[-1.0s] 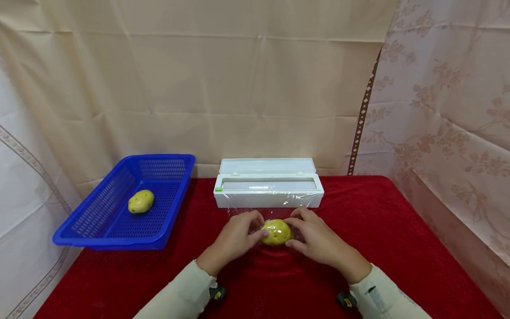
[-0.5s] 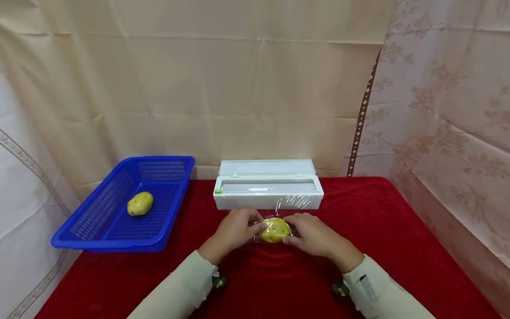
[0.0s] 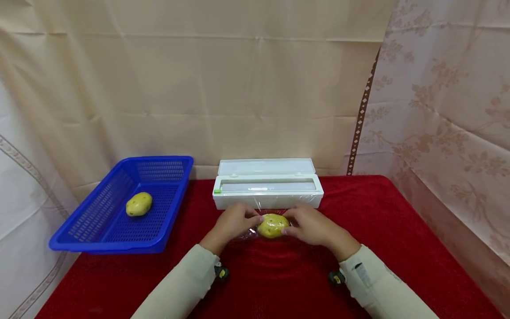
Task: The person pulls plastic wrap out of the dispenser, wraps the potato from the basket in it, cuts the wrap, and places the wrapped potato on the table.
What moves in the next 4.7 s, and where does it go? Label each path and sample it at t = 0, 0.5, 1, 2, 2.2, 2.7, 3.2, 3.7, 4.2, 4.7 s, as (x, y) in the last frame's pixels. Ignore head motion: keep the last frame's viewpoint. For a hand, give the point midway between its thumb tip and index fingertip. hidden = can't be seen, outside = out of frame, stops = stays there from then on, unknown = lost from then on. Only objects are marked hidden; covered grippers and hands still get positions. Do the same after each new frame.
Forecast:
clear plastic wrap sheet: (272, 218) (272, 218) (272, 218) (271, 219) (266, 221) (265, 221) (294, 220) stops
left hand: (263, 221) (264, 219) (264, 222) (261, 213) (245, 198) (224, 188) stops
right hand: (283, 227) (281, 228) (282, 227) (281, 222) (282, 220) (280, 219) (254, 206) (224, 190) (217, 188) (220, 190)

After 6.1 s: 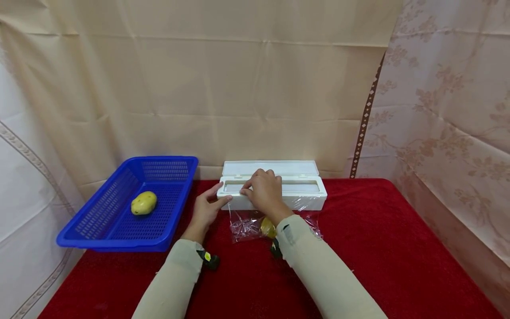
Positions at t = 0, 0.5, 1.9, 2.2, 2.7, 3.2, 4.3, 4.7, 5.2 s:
clear plastic wrap sheet: (259, 222) (259, 222) (259, 222) (259, 222) (259, 222) (259, 222) (259, 222) (259, 222) (277, 221)
small green cutter slider: hidden hidden (271, 191) (275, 191) (289, 191) (302, 191) (322, 192) stops
right hand: (242, 191) (253, 192) (271, 191) (274, 191) (288, 192) (301, 192) (323, 192) (313, 193) (314, 197)

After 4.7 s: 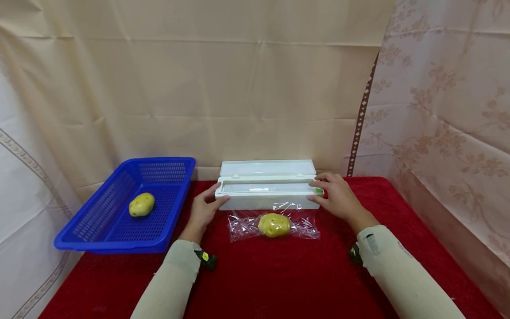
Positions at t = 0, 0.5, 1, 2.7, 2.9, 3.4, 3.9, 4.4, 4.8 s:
yellow potato: (274, 225) (274, 225) (274, 225) (274, 225) (274, 225) (273, 224) (273, 227) (275, 232) (274, 238)
clear plastic wrap sheet: (273, 219) (274, 218) (272, 218) (273, 223) (272, 223) (272, 224) (273, 229) (279, 238) (276, 244)
right hand: (310, 192) (311, 196) (315, 201) (308, 212) (291, 210) (279, 214) (279, 221) (285, 229) (284, 236)

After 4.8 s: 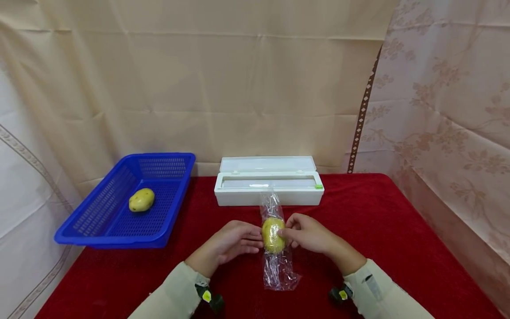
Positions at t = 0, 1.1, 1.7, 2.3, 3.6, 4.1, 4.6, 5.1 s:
left hand: (263, 233) (260, 251) (266, 257) (266, 256) (266, 252) (266, 238) (265, 234) (264, 231)
right hand: (283, 232) (284, 238) (286, 267) (278, 270) (282, 246) (283, 237) (282, 232) (282, 231)

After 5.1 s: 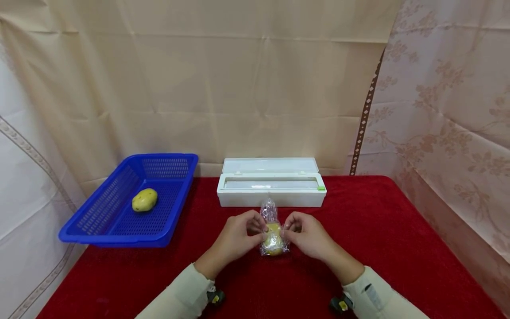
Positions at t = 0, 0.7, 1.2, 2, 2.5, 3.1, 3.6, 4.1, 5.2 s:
clear plastic wrap sheet: (273, 232) (273, 231) (273, 231) (272, 232) (272, 232) (271, 233) (273, 232) (273, 232) (286, 254)
left hand: (266, 231) (264, 232) (265, 234) (266, 242) (265, 240) (264, 242) (261, 233) (268, 242) (272, 240)
right hand: (284, 232) (284, 231) (282, 233) (282, 240) (284, 239) (282, 240) (285, 236) (281, 234) (291, 243)

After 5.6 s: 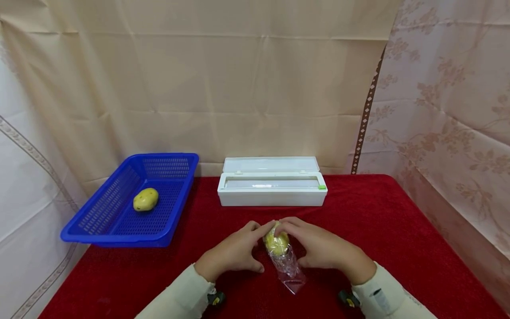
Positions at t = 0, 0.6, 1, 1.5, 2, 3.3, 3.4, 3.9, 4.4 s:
clear plastic wrap sheet: (283, 255) (282, 255) (278, 250) (276, 237) (276, 239) (276, 245) stops
left hand: (272, 245) (277, 246) (282, 244) (281, 238) (279, 238) (275, 235) (273, 236) (270, 238) (275, 245)
right hand: (286, 250) (279, 247) (279, 243) (280, 239) (277, 237) (284, 235) (284, 235) (281, 239) (279, 240)

